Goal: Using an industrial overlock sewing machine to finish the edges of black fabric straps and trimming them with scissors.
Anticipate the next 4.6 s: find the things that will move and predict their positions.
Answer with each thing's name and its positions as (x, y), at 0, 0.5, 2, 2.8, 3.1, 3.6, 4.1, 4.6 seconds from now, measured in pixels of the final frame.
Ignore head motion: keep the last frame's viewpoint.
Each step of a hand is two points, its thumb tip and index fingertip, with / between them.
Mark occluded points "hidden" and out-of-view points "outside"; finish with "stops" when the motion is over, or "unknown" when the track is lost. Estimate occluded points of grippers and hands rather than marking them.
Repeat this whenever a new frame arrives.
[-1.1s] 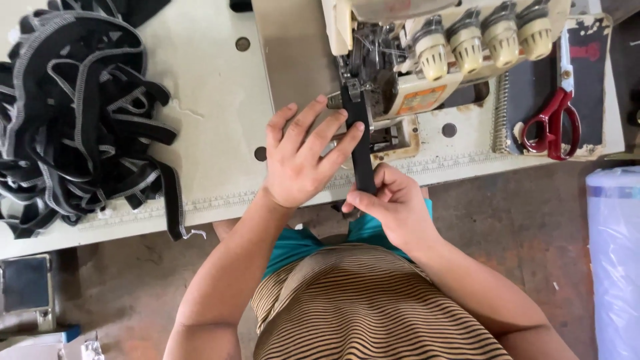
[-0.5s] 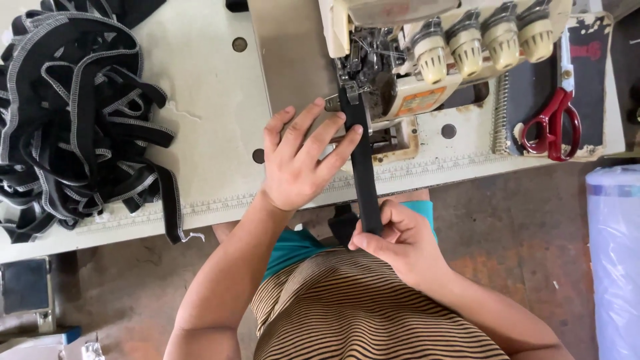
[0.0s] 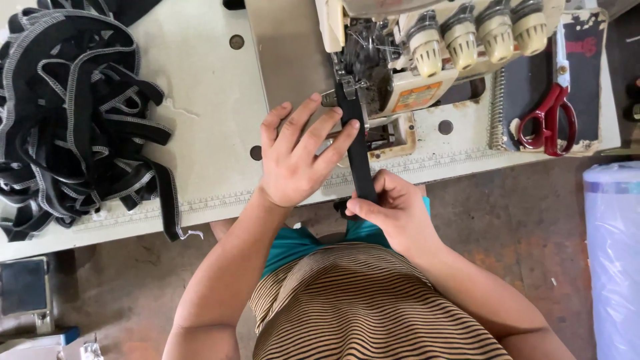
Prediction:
left hand: (346, 129)/(358, 126) (345, 127)/(356, 124) (344, 129)/(358, 124) (345, 128)/(359, 125) (345, 123)/(358, 126) (345, 128)/(357, 124) (338, 118)/(354, 123) (339, 116)/(355, 123)
right hand: (346, 209)/(366, 210) (347, 228)/(362, 225) (348, 210)/(366, 209) (348, 214)/(364, 211) (352, 218)/(368, 218) (343, 209)/(361, 207) (364, 244)/(379, 243) (359, 220)/(381, 223)

